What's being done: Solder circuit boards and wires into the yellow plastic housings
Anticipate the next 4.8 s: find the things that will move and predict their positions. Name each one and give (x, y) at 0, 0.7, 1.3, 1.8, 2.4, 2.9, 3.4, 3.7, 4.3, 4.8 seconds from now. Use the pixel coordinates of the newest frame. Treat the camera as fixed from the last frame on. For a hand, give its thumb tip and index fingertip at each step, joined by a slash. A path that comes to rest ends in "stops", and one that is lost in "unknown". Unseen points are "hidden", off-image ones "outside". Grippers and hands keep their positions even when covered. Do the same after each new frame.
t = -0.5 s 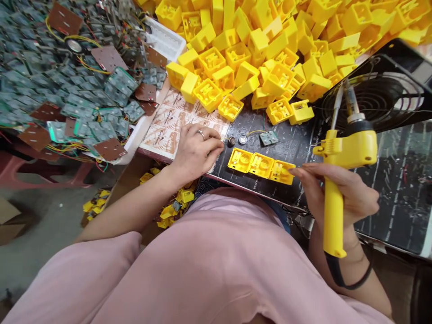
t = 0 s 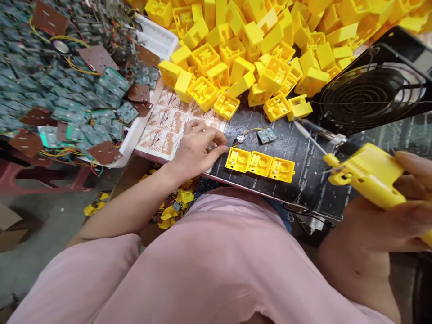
yellow soldering gun: (375, 176) (314, 181) (276, 184) (287, 183) (296, 178) (300, 181) (287, 191) (275, 191) (289, 192) (308, 161)
left hand: (224, 143)/(222, 146) (226, 149)/(224, 154) (230, 148)/(223, 155) (230, 149)/(223, 156) (220, 156)/(222, 158) (221, 154)/(221, 160) (222, 157)/(221, 164) stops

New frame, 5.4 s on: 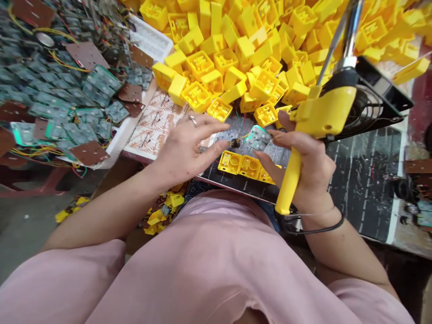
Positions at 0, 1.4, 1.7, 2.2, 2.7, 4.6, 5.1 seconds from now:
yellow soldering gun: (323, 117) hidden (283, 200) (293, 196) hidden (276, 190) (303, 186)
yellow plastic housing: (250, 168) (239, 163) stops
left hand: (225, 141)/(232, 132) (224, 157)/(223, 162) (224, 158)/(220, 163) (227, 156)/(218, 162) (228, 156)/(218, 162) (234, 151)/(225, 156) (234, 151)/(224, 157)

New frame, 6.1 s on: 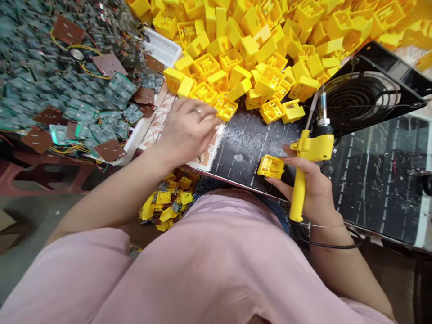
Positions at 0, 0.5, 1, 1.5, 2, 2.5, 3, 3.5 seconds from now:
yellow soldering gun: (312, 150) (304, 148) (278, 141) (279, 144) (302, 143) (257, 133) (298, 145) hidden
yellow plastic housing: (271, 167) (271, 164) (268, 166) (265, 168) (272, 167) (275, 165) (279, 162) (279, 162)
yellow plastic housing: (225, 109) (253, 161) (252, 158) (257, 162) stops
yellow plastic housing: (204, 94) (204, 94) (224, 132) (236, 152) (239, 155) stops
small green circuit board with wires: hidden hidden hidden hidden hidden (194, 110) (205, 148) hidden
left hand: (209, 123)/(215, 126) (256, 154)/(248, 144) (226, 143)/(227, 121) (229, 157)/(231, 138) (116, 122)/(116, 126) (189, 103)/(195, 102) (188, 122)/(204, 118) (215, 135)/(215, 140)
right hand: (270, 176)/(280, 161) (264, 176)/(276, 158) (249, 167)/(247, 153) (256, 177)/(258, 154) (262, 175)/(273, 149) (236, 165)/(236, 147) (262, 164)/(266, 162) unknown

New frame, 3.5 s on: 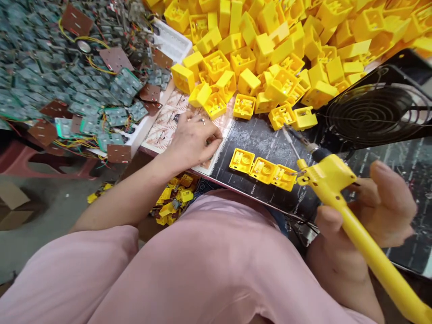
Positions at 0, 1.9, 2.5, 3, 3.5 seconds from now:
yellow soldering gun: hidden (299, 180) (276, 185) (291, 179) (307, 171)
left hand: (219, 137)/(220, 142) (225, 149)/(225, 149) (232, 151)/(228, 155) (232, 149)/(228, 151) (220, 157)/(214, 150)

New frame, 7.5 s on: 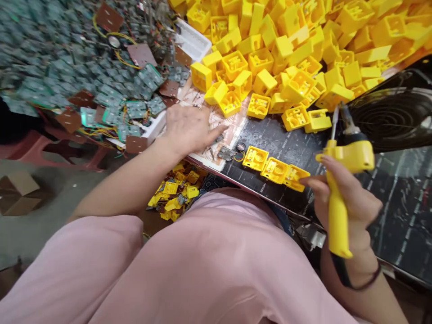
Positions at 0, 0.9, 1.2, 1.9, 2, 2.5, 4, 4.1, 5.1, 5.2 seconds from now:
yellow soldering gun: (348, 159) (337, 173) (342, 178) (363, 200) (363, 201) (365, 205) hidden (303, 199) (330, 197) (332, 197)
yellow plastic housing: (255, 158) (255, 158) (255, 158) (247, 154) (248, 154) (246, 155) hidden hidden hidden hidden
small green circuit board with wires: hidden (194, 151) (211, 130) hidden hidden hidden hidden hidden hidden hidden
left hand: (219, 124)/(203, 121) (205, 144)/(197, 148) (225, 129)/(219, 134) (245, 150)/(244, 154) (242, 148)/(239, 154) (247, 149)/(241, 154) (253, 158)/(246, 160) (253, 158)/(247, 160) (259, 149)/(252, 158) (260, 151)/(255, 157)
right hand: (305, 178)/(309, 165) (298, 175)/(299, 184) (303, 189)/(305, 188) (418, 225)/(382, 188) (409, 222)/(381, 188) (404, 226)/(385, 189) unknown

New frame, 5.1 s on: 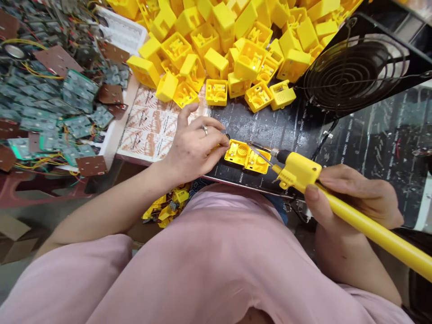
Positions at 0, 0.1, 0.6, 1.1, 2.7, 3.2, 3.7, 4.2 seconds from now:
yellow soldering gun: (301, 174) (303, 174) (304, 172) (286, 177) hidden (304, 156) (325, 159) (333, 161)
brown and green wired circuit board: hidden hidden hidden hidden hidden hidden (134, 74) (222, 125)
left hand: (226, 139)/(224, 150) (229, 140)/(227, 148) (220, 139)/(220, 146) (226, 141)/(227, 148) (231, 139)/(237, 138) (96, 170)/(113, 155) (149, 44)/(170, 41) (212, 84)/(224, 78)
right hand: (290, 185)/(315, 171) (295, 186)/(320, 170) (300, 182)/(337, 163) (282, 189)/(296, 191) unknown

